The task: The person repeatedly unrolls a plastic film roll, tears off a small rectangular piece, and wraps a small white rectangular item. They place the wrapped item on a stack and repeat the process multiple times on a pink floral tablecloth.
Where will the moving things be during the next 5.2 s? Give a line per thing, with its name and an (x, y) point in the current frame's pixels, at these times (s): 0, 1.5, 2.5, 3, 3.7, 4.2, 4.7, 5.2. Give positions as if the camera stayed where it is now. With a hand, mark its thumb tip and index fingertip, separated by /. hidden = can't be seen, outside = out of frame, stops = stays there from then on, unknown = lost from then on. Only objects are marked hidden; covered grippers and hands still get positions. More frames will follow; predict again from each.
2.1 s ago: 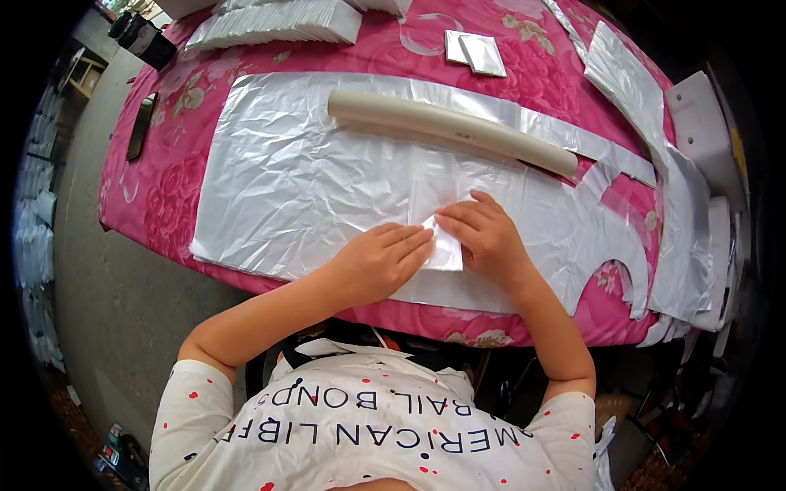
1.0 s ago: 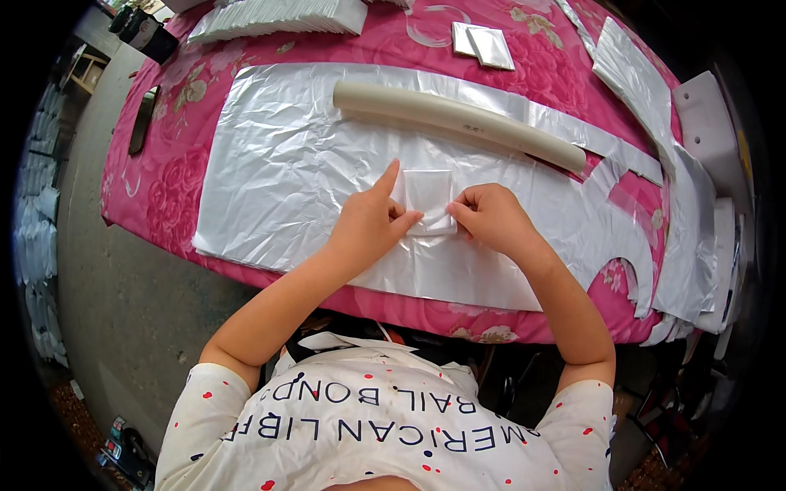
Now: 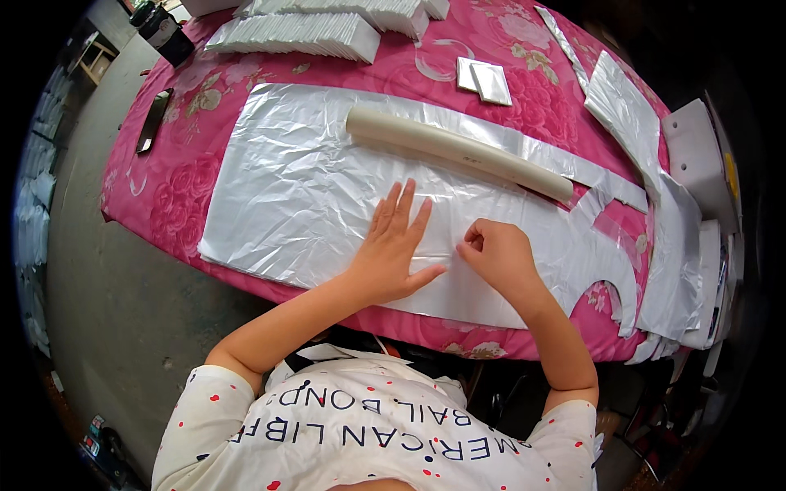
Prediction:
cream plastic tube: (464, 149) (464, 149) (491, 252) (496, 256) (488, 255) stops
folded white plastic packet: (429, 228) (498, 83) stops
thin translucent plastic apron: (319, 196) (319, 196) (509, 250) (471, 223) (434, 228) (455, 234) (416, 223) (386, 210)
left hand: (433, 268)/(423, 201) (338, 308)/(343, 289) (477, 306)/(501, 252) (492, 298)/(510, 252) (441, 288)/(439, 273) (439, 265)/(432, 266) (330, 207)/(328, 211) (438, 255)/(460, 224)
right hand: (457, 248)/(468, 237) (490, 105)/(503, 95) (616, 287)/(624, 276) (556, 294)/(570, 296) (443, 319)/(457, 297) (610, 288)/(611, 286) (450, 357)/(466, 355) (451, 355)/(461, 353)

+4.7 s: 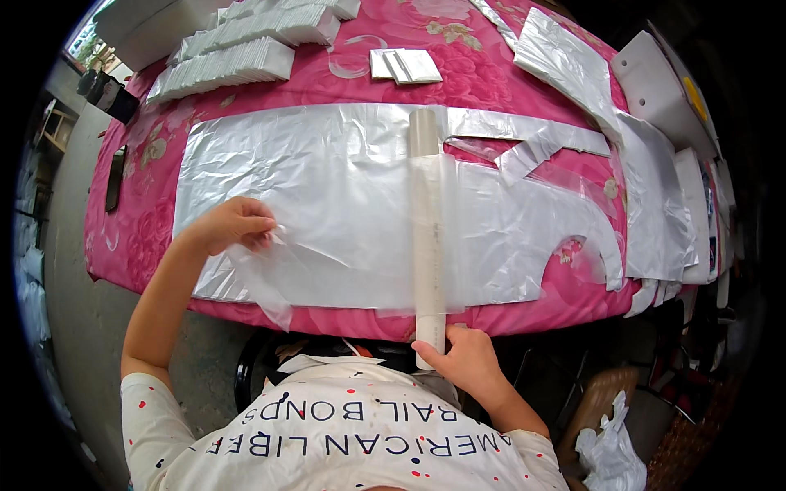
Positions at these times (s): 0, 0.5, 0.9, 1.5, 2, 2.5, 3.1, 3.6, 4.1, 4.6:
cream plastic tube: (429, 236) (429, 237) (426, 237) (425, 234) (425, 234) (425, 234) (425, 234) (427, 231) (309, 229) (222, 239)
thin translucent plastic apron: (368, 221) (324, 216) (344, 212) (358, 204) (368, 190) (321, 191) (314, 195) (327, 217) (307, 211) (237, 211)
left hand: (271, 224)/(271, 228) (377, 247)/(389, 211) (407, 255)/(409, 212) (407, 254)/(408, 214) (408, 254)/(409, 215) (412, 256)/(413, 217) (414, 247)/(415, 207) (377, 114)/(408, 136) (192, 169)/(231, 162) (159, 316)/(179, 295)
right hand: (418, 346)/(439, 342) (418, 345)/(433, 341) (424, 305)/(444, 316) (462, 126)/(459, 116) (617, 108)/(612, 94) (367, 13)/outside (199, 279)/(186, 225) (440, 252)/(440, 209) (248, 335)/(232, 304) (223, 248)/(203, 222)

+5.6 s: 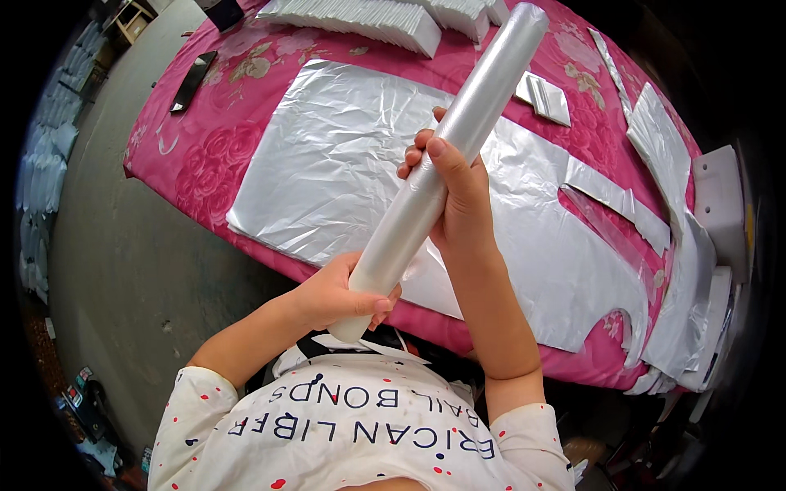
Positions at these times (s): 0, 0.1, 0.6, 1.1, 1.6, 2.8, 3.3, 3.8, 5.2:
cream plastic tube: (436, 172) (450, 181) (446, 223) (403, 262) (397, 267) (471, 230) (470, 236) (581, 218) (530, 171)
thin translucent plastic apron: (451, 147) (465, 158) (469, 206) (433, 243) (429, 246) (489, 205) (487, 207) (485, 221) (461, 290)
left hand: (393, 306)/(407, 275) (405, 304)/(420, 279) (391, 276)/(397, 286) (344, 330)/(362, 317) (333, 340)/(359, 327) (431, 337)/(466, 279) (433, 357)/(464, 303) (427, 332)/(474, 290) (433, 299)/(466, 271)
right hand: (435, 137)/(438, 111) (450, 147)/(452, 122) (495, 155)/(497, 148) (518, 168)/(505, 173) (509, 185)/(508, 191) (534, 146)/(533, 150) (479, 261)/(480, 224) (582, 245)/(592, 217) (479, 299)/(475, 275)

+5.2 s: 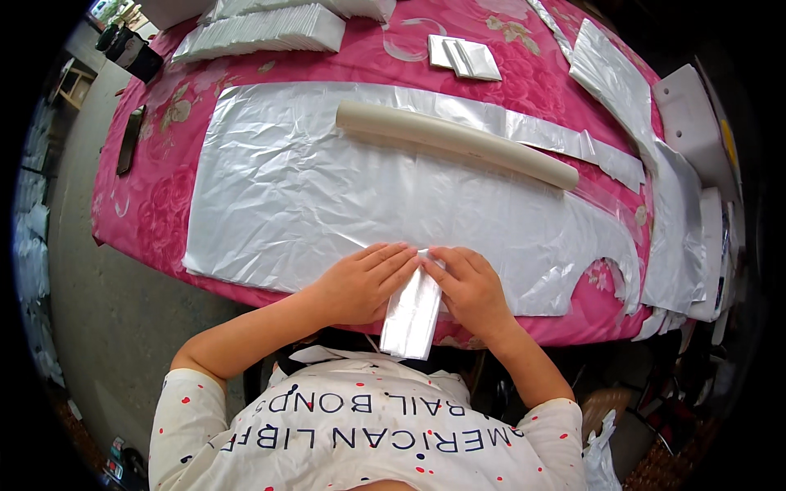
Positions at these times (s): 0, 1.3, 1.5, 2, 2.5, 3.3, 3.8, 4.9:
thin translucent plastic apron: (418, 280) (435, 213) (440, 222) (436, 239) (430, 206) (438, 213) (423, 196) (488, 54)
left hand: (392, 296)/(417, 260) (408, 244)/(428, 213) (401, 254)/(425, 231) (404, 259)/(419, 212) (415, 217)/(394, 170) (449, 257)/(438, 180) (342, 319)/(358, 313) (320, 311)/(328, 295)
right hand: (440, 285)/(429, 262) (455, 233)/(440, 208) (457, 235)/(440, 216) (454, 246)/(446, 238) (445, 212)/(452, 231) (448, 230)/(460, 232) (372, 217)/(391, 165) (497, 57)/(501, 60)

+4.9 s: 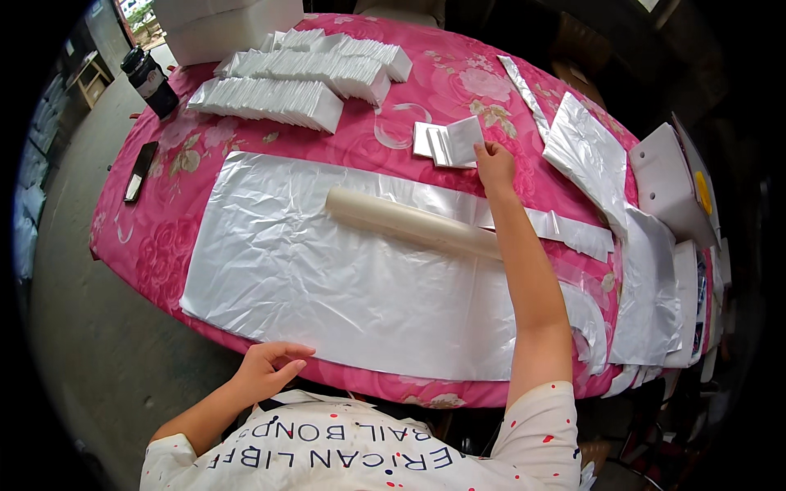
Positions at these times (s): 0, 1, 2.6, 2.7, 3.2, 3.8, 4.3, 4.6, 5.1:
cream plastic tube: (430, 228) (435, 314) (439, 319) (441, 319) (439, 319) (441, 321) (441, 321) (441, 321) (431, 322)
thin translucent plastic apron: (362, 276) (362, 276) (357, 270) (361, 268) (366, 264) (376, 262) (366, 252) (358, 258) (338, 260)
left hand: (300, 364)/(309, 352) (438, 340)/(445, 287) (401, 321)/(422, 289) (411, 323)/(430, 289) (416, 325)/(425, 285) (417, 329)/(428, 286) (424, 329)/(430, 288) (424, 321)/(431, 284) (385, 312)/(393, 264)
right hand: (474, 142)/(478, 144) (506, 324)/(521, 296) (417, 404)/(434, 408) (418, 404)/(435, 409) (453, 251)/(447, 279) (601, 216)/(600, 206) (273, 234)/(271, 214) (238, 310)/(232, 264) (425, 353)/(427, 304)

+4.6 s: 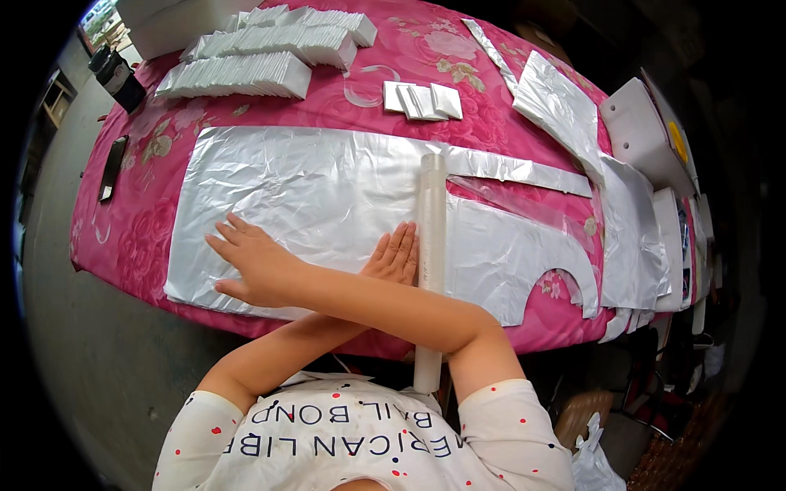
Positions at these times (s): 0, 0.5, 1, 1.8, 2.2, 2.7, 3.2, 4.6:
cream plastic tube: (431, 270) (420, 272) (264, 256) (195, 246) (257, 204) (322, 200) (313, 291) (353, 278)
thin translucent plastic apron: (338, 221) (315, 230) (260, 238) (196, 212) (257, 170) (332, 165) (329, 266) (364, 229)
left hand: (412, 275)/(414, 237) (371, 266)/(374, 213) (172, 305)/(175, 272) (213, 343)/(211, 315) (280, 329)/(275, 301) (304, 295)/(308, 275) (280, 357)/(300, 356) (320, 296)/(323, 260)
right hand: (221, 285)/(210, 238) (418, 305)/(413, 255) (275, 282)/(261, 251) (170, 226)/(194, 190) (218, 184)/(241, 153) (282, 213)/(303, 190) (388, 163)/(387, 162) (413, 159)/(415, 162)

